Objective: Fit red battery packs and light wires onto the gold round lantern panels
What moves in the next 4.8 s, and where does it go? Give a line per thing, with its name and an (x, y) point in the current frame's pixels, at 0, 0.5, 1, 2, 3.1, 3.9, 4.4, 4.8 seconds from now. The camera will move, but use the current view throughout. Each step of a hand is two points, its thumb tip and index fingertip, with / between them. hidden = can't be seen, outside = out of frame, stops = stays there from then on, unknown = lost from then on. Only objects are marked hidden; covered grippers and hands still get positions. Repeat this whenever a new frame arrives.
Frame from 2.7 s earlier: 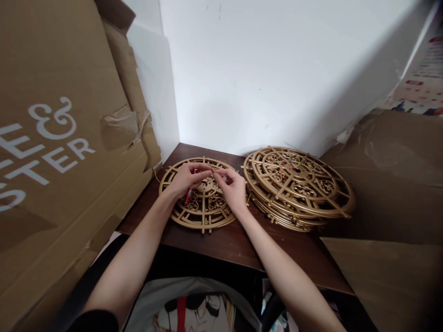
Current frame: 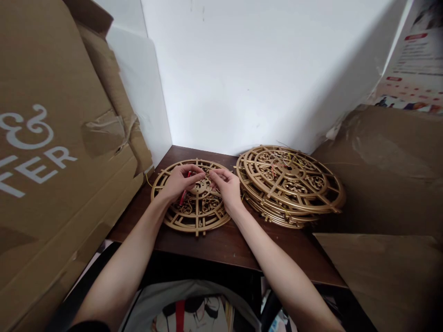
red battery pack: (185, 191) (189, 180) (189, 183) (189, 189) stops
left hand: (207, 175)/(204, 175) (190, 165)/(186, 156) (196, 162)/(196, 163) (207, 176)/(209, 170) stops

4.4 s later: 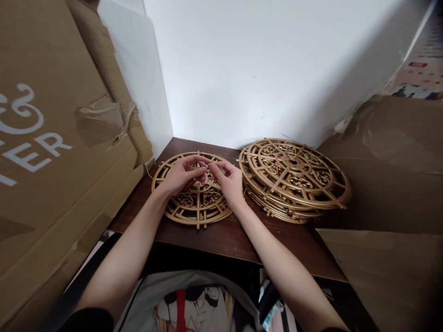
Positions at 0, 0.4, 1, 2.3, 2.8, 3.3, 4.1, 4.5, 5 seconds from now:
red battery pack: (191, 183) (191, 183) (191, 183) (189, 182) (188, 177) (184, 171) stops
left hand: (208, 169)/(210, 163) (208, 169)/(210, 164) (209, 170)/(210, 165) (207, 168)/(207, 164) (201, 161)/(200, 158) (190, 156)/(189, 152) (184, 155)/(183, 153) stops
right hand: (211, 165)/(210, 167) (211, 165)/(210, 167) (210, 166)/(210, 168) (217, 163)/(213, 162) (212, 168)/(206, 167) (201, 173)/(196, 172) (184, 194)/(183, 195) (185, 194)/(183, 197) (184, 198)/(185, 199)

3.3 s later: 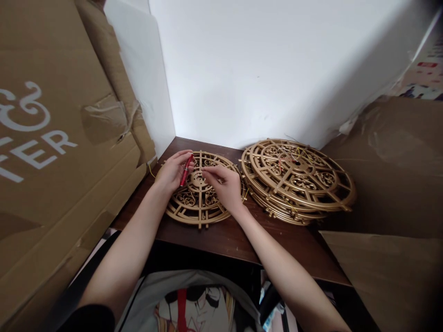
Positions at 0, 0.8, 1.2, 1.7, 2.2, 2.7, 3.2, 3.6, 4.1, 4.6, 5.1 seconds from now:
right hand: (204, 172)/(199, 172) (186, 193)/(185, 194) (187, 193)/(185, 196) (186, 197)/(187, 198) (187, 196)/(189, 196) (189, 192)/(190, 194) (191, 189)/(190, 191) (189, 188)/(190, 190) (191, 185)/(193, 187) (189, 189)/(191, 192) (189, 189)/(193, 194)

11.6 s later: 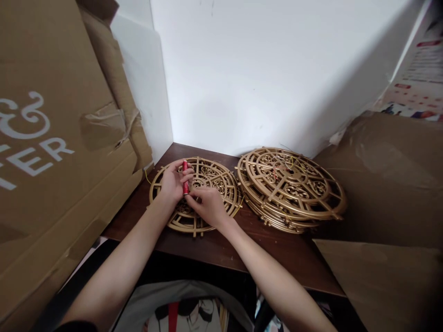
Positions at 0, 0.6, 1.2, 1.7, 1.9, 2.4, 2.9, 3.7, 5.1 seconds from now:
right hand: (187, 197)/(189, 205) (186, 198)/(189, 205) (187, 199)/(188, 205) (191, 204)/(184, 205) (192, 201)/(185, 199) (192, 191)/(194, 190) (187, 195)/(185, 197) stops

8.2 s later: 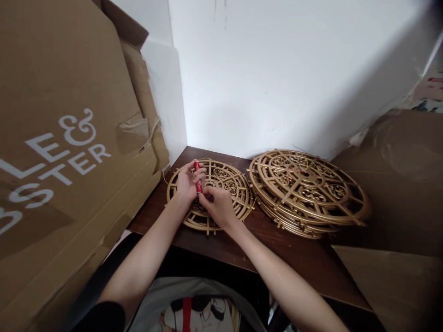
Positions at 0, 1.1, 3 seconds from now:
left hand: (196, 163)/(196, 163) (197, 162)/(195, 162) (203, 175)/(201, 180)

